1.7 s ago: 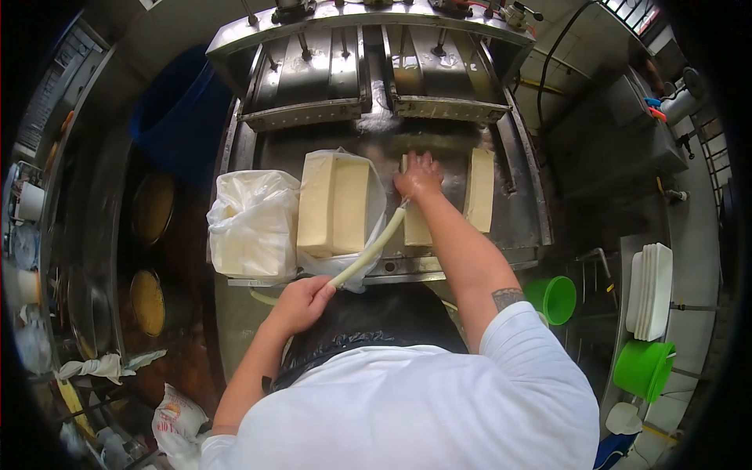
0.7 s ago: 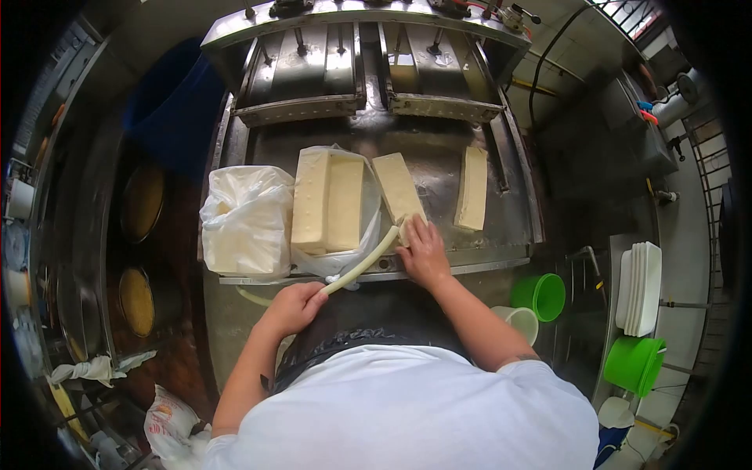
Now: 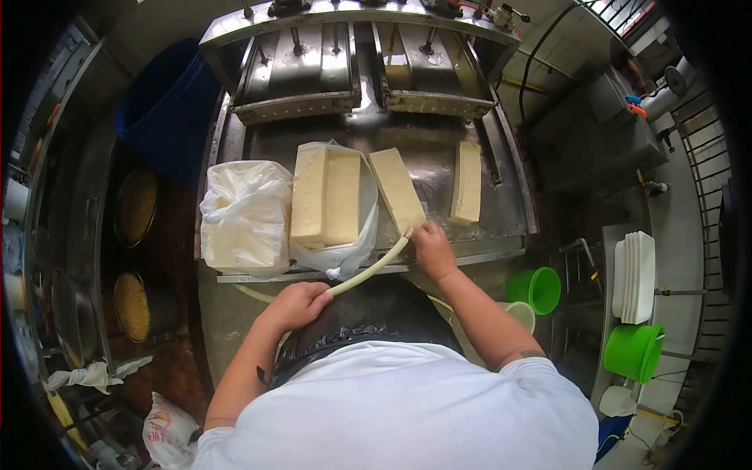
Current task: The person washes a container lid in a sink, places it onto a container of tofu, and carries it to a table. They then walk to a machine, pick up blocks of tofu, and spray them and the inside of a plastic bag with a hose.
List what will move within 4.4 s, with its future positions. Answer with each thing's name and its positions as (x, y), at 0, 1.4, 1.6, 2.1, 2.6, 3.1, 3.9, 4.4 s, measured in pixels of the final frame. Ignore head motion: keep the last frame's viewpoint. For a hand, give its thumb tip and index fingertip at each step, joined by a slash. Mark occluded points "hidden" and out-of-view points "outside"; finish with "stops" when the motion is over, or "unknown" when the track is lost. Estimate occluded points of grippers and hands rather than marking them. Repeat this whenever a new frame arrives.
pale yellow water hose: (362, 276) (365, 266) (365, 262) (373, 249) (368, 251) (346, 262) (293, 278) (294, 272)
long tofu block: (398, 190) (401, 184) (421, 189) (417, 195) (437, 176) (466, 186) stops
left hand: (330, 294)/(328, 294) (331, 287)/(329, 288) (333, 285)/(332, 284) (344, 274)/(341, 276) (338, 277)/(335, 279) (316, 292)/(315, 294) (272, 313)/(273, 312) (273, 302)/(274, 304)
right hand: (417, 235)/(415, 232) (411, 193)/(408, 181) (432, 200)/(432, 202) (396, 164)/(408, 137) (425, 176)/(435, 152) (417, 179)/(427, 162) (310, 212)/(330, 167) (304, 219)/(329, 197)

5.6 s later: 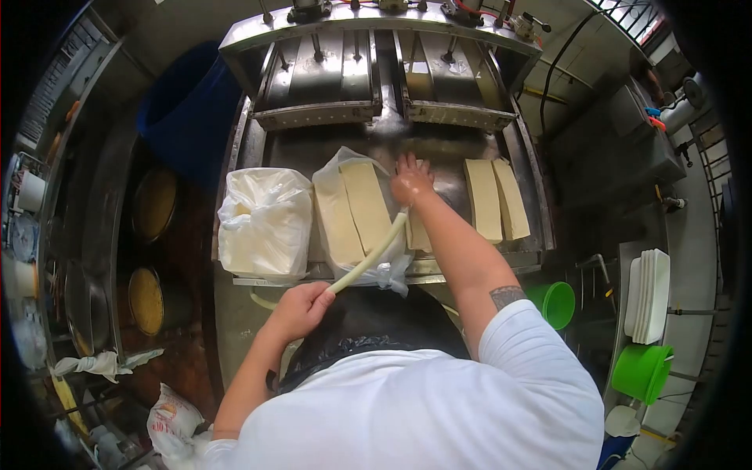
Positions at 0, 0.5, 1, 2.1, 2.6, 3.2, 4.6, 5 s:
pale yellow water hose: (362, 266) (366, 271) (370, 280) (375, 292) (375, 279) (390, 277) (351, 274) (325, 290)
long tofu block: (418, 211) (414, 200) (417, 207) (417, 207) (434, 208) (432, 206) (510, 193) (510, 193)
left hand: (333, 292)/(330, 294) (336, 296)/(332, 299) (337, 302)/(332, 305) (339, 309)/(336, 310) (340, 301)/(334, 304) (356, 299)/(351, 299) (327, 306)/(323, 309) (302, 324)/(303, 324)
right hand: (396, 177)/(405, 152) (398, 195)/(407, 170) (428, 252)/(428, 253) (446, 243)/(460, 232) (448, 201)/(450, 195) (418, 186)/(430, 156) (446, 193)/(465, 174) (359, 227)/(386, 196)

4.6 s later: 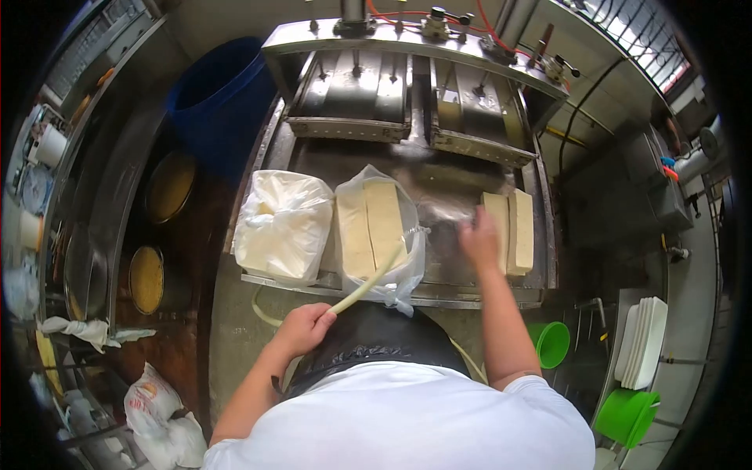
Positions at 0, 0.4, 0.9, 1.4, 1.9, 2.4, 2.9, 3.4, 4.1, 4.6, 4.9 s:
pale yellow water hose: (363, 288) (335, 299) (331, 308) (329, 302) (333, 300) (330, 299) (334, 293) (352, 292) (365, 290) stops
long tofu block: (385, 223) (385, 223) (385, 227) (385, 220) (376, 226) (378, 225) (388, 217) (393, 222) (397, 222) (408, 227) (408, 227)
left hand: (335, 314)/(331, 317) (308, 328)/(308, 329) (299, 329)/(299, 330) (300, 322)/(300, 324) (303, 323)/(304, 322) (301, 324)/(301, 326) (305, 323)/(305, 323) (317, 314)/(317, 313) (331, 312)/(328, 313) stops
right hand: (462, 222)/(482, 207) (375, 244)/(404, 218) (392, 272)/(406, 238) (371, 237)/(386, 232) (362, 247)/(374, 235) (367, 279)/(382, 232) (379, 257)/(393, 215) (395, 230)/(394, 217) (378, 211)/(390, 180) (405, 254)/(422, 219) (408, 233)/(410, 221)

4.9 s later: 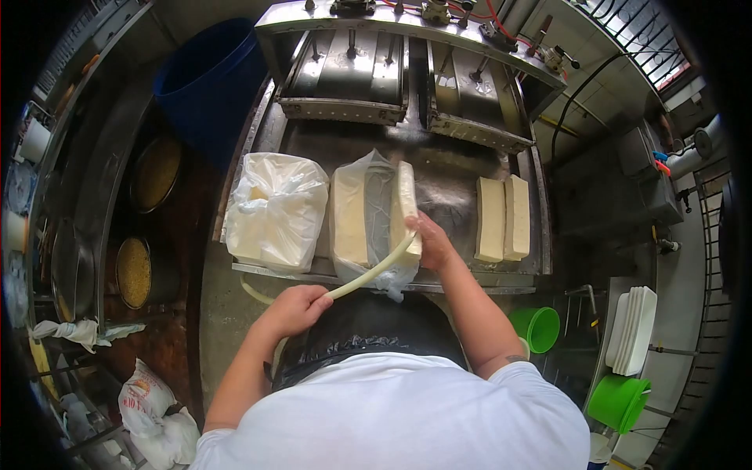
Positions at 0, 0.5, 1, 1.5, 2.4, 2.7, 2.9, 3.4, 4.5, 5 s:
pale yellow water hose: (367, 277) (366, 287) (360, 283) (407, 270) (442, 270) (334, 273) (327, 289) (315, 288) (334, 271) (354, 268)
long tofu block: (405, 211) (412, 216) (414, 213) (497, 212) stops
long tofu block: (349, 219) (349, 219) (349, 219) (349, 219) (349, 219) (349, 219) (349, 220) (351, 221) (407, 217) (404, 210)
translucent white plastic bag: (375, 226) (375, 226) (375, 226) (375, 226) (375, 226) (375, 226) (375, 226) (375, 226) (375, 226) (393, 248)
left hand: (330, 297)/(325, 301) (329, 308)/(325, 308) (324, 306)/(319, 308) (374, 289)/(367, 289) (408, 291)/(396, 293) (314, 303)/(311, 306) (304, 326)/(303, 328) (288, 318)/(286, 323) (301, 300)/(298, 303) (320, 301)/(317, 301)
right hand: (408, 217)/(408, 205) (391, 221)/(425, 195) (412, 213)/(424, 189) (485, 221)/(504, 203) (513, 218)/(525, 213) (386, 238)/(391, 228) (354, 258)/(368, 234) (335, 276)/(336, 264) (436, 227)/(422, 229) (391, 197)/(402, 182)

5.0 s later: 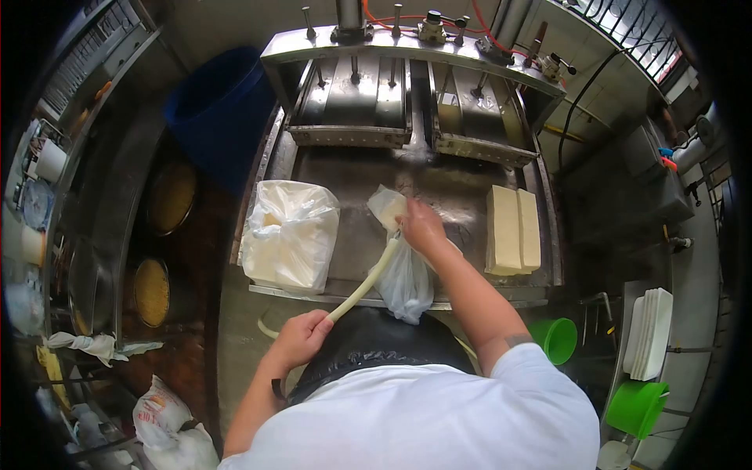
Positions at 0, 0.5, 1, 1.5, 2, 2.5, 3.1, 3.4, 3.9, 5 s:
pale yellow water hose: (363, 288) (355, 281) (359, 283) (361, 294) (359, 284) (389, 227) (374, 254) (369, 299) (365, 273) (390, 294)
long tofu block: (414, 230) (426, 242) (419, 247) (413, 254) (414, 261) (445, 304) (418, 224) (413, 221) (406, 221) (425, 229)
translucent white plastic bag: (403, 268) (395, 246) (376, 242) (375, 270) (375, 270) (389, 277) (394, 282) (389, 279) (379, 284) (387, 278)
left hand: (332, 319)/(329, 320) (327, 322)/(327, 323) (325, 314)/(325, 314) (327, 321)/(323, 325) (336, 308)/(335, 309) (373, 260)/(370, 257) (359, 288)/(346, 284) (356, 321)/(329, 316) (350, 296)/(327, 302) (369, 312)/(341, 313)
right hand: (400, 218)/(410, 203) (367, 216)/(368, 209) (362, 261)/(356, 250) (411, 267)/(407, 220) (410, 263)/(409, 239) (447, 286)/(434, 295) (436, 219)/(418, 228) (427, 238)/(441, 215) (394, 216)/(399, 187) (426, 207)/(429, 195)

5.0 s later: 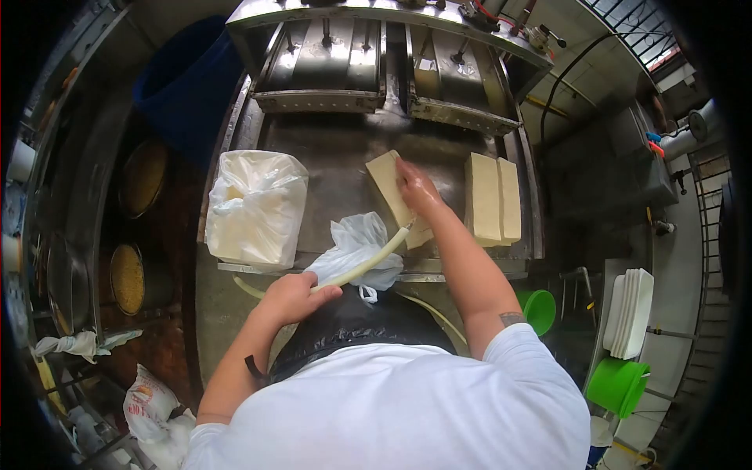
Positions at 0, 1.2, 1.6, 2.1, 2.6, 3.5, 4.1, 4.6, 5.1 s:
pale yellow water hose: (362, 268) (340, 251) (358, 262) (370, 264) (417, 261) (318, 274) (327, 303) (372, 331) (392, 367)
long tofu block: (398, 197) (403, 205) (405, 207) (407, 202) (508, 180) (509, 200) stops
translucent white plastic bag: (357, 253) (356, 257) (357, 250) (367, 251) (398, 257) (328, 265) (372, 283) (471, 283) (460, 286)
left hand: (339, 288)/(311, 290) (318, 280)/(297, 288) (339, 284)/(310, 289) (344, 289)/(316, 291) (375, 288)/(368, 286) (287, 304)/(287, 307) (292, 324)/(290, 324) (338, 359)/(332, 356) (362, 396)/(356, 395)
right hand: (400, 174)/(403, 162) (415, 211)/(419, 198) (380, 179)/(388, 152) (406, 210)/(421, 181) (502, 193)/(524, 175) (353, 279)/(340, 245) (406, 287)/(399, 270) (492, 271)/(496, 256) (478, 265)/(484, 257)

